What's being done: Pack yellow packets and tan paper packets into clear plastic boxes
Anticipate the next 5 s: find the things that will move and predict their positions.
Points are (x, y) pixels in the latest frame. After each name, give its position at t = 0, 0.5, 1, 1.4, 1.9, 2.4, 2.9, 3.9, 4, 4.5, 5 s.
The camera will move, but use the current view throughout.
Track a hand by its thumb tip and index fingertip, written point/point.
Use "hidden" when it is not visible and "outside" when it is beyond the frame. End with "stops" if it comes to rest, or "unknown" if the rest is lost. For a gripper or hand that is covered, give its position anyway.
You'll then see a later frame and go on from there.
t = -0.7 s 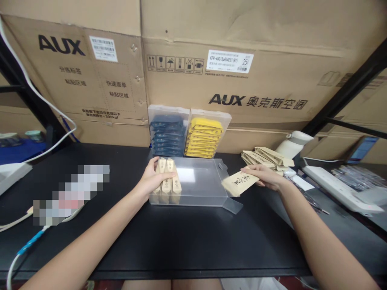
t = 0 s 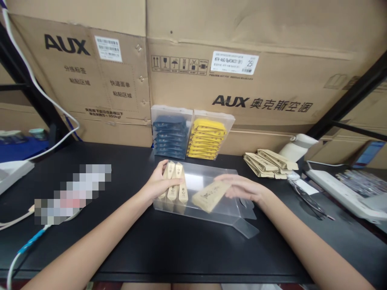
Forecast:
tan paper packet: (210, 195) (203, 169) (206, 177) (206, 172) (203, 175) (198, 181) (192, 181) (189, 179) stops
right hand: (224, 182)/(215, 178) (223, 174)/(214, 175) (220, 177)/(219, 180) (221, 174)/(218, 169) (218, 180)/(215, 182) (209, 198)/(200, 187) (199, 202)/(193, 188) (206, 214)/(190, 193) (207, 214)/(190, 192) (207, 211)/(189, 189) (204, 205)/(190, 190)

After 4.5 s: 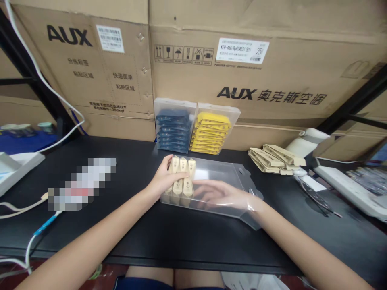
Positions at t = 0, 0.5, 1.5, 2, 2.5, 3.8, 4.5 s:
clear plastic box: (205, 187) (205, 186) (205, 187) (195, 178) (196, 178) (194, 176) (190, 172)
tan paper packet: (192, 172) (192, 171) (184, 165) stops
tan paper packet: hidden hidden (260, 158) (260, 154) (260, 156) (241, 150) (238, 166)
left hand: (189, 172)/(177, 155) (189, 170)/(177, 155) (186, 168)/(176, 153) (177, 162)/(166, 150) (177, 162)/(167, 150) (177, 161)/(162, 147) (173, 158)/(156, 146)
right hand: (209, 203)/(192, 183) (206, 198)/(193, 183) (213, 194)/(204, 191) (257, 159)/(254, 155) (261, 164)/(260, 159) (252, 154)/(240, 150) (248, 159)/(246, 162)

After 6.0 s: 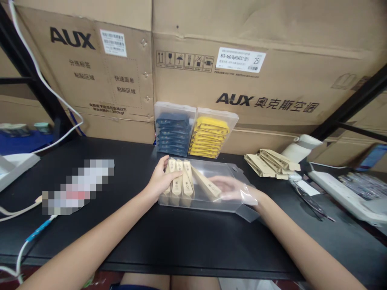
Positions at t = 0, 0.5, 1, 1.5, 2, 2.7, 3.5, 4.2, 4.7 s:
clear plastic box: (202, 186) (202, 185) (204, 187) (205, 190) (204, 190) (204, 190) (194, 182) stops
tan paper packet: (206, 183) (205, 183) (204, 186) (199, 185) (199, 187) (199, 188) (190, 181) stops
left hand: (182, 170)/(171, 155) (182, 170)/(171, 155) (185, 172)/(174, 156) (187, 177)/(185, 158) (196, 187)/(200, 181) (195, 190)/(197, 182) (186, 183)/(185, 174) stops
right hand: (221, 200)/(204, 181) (218, 204)/(202, 182) (220, 210)/(201, 184) (204, 201)/(200, 189) (205, 196)/(198, 189) (209, 192)/(197, 183) (249, 162)/(248, 159) (259, 170)/(256, 168) (256, 168)/(258, 160)

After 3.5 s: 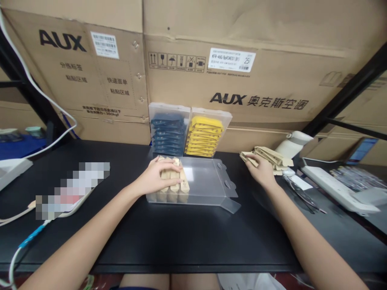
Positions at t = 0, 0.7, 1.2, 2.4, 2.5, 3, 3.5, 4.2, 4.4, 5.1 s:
tan paper packet: (249, 159) (250, 159) (252, 160) (240, 160) (242, 161) (245, 166) (230, 162) (233, 183) (220, 181) (207, 183)
left hand: (182, 183)/(180, 174) (182, 183)/(180, 174) (182, 183)/(180, 175) (182, 182)/(181, 174) (182, 182)/(181, 174) (182, 183)/(181, 174) (182, 182)/(180, 175) (181, 179)/(174, 153) stops
right hand: (243, 160)/(243, 157) (254, 167)/(251, 166) (251, 166)/(253, 158) (237, 157)/(247, 151) (240, 156)/(248, 154) (258, 151)/(258, 151) (226, 172)/(234, 150) (245, 188)/(240, 186) (235, 185)/(229, 178) (222, 179)/(216, 173)

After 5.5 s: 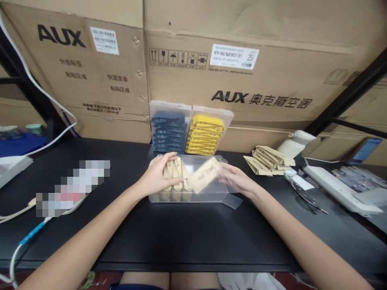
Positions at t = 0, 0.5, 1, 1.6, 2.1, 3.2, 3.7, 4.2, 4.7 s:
clear plastic box: (190, 179) (195, 184) (199, 189) (198, 188) (190, 183) stops
tan paper packet: (204, 175) (202, 183) (197, 179) (194, 180) (187, 175) stops
tan paper packet: hidden (254, 165) (254, 165) (254, 165) (253, 161) (250, 155) (237, 154) (237, 154) (251, 149)
left hand: (183, 179)/(179, 153) (187, 184)/(184, 157) (192, 190)/(194, 170) (192, 186)/(199, 175) (183, 181)/(185, 163) stops
right hand: (218, 170)/(213, 164) (213, 175)/(205, 170) (206, 182)/(195, 171) (206, 186)/(197, 178) (248, 160)/(247, 158) (265, 152)/(262, 151) (244, 159)/(249, 155) (245, 156)/(247, 155) (259, 153)/(265, 150)

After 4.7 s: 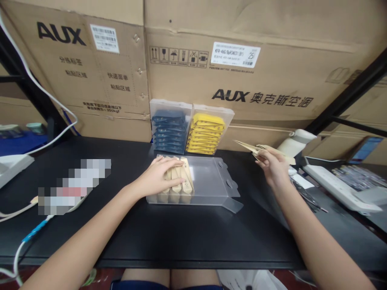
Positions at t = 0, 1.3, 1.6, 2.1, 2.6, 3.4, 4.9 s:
tan paper packet: (251, 148) (209, 173) (207, 170) (207, 168) (205, 179) (202, 181) (194, 175)
left hand: (185, 182)/(185, 165) (183, 177)/(183, 163) (183, 179)/(183, 164) (184, 179)/(184, 164) (185, 181)/(186, 165) (193, 189)/(192, 171) (194, 195)/(197, 182)
right hand: (259, 152)/(265, 150) (223, 181)/(218, 162) (217, 179)/(213, 158) (213, 182)/(213, 160) (216, 194)/(203, 168) (207, 190)/(199, 168) (214, 175)/(209, 170)

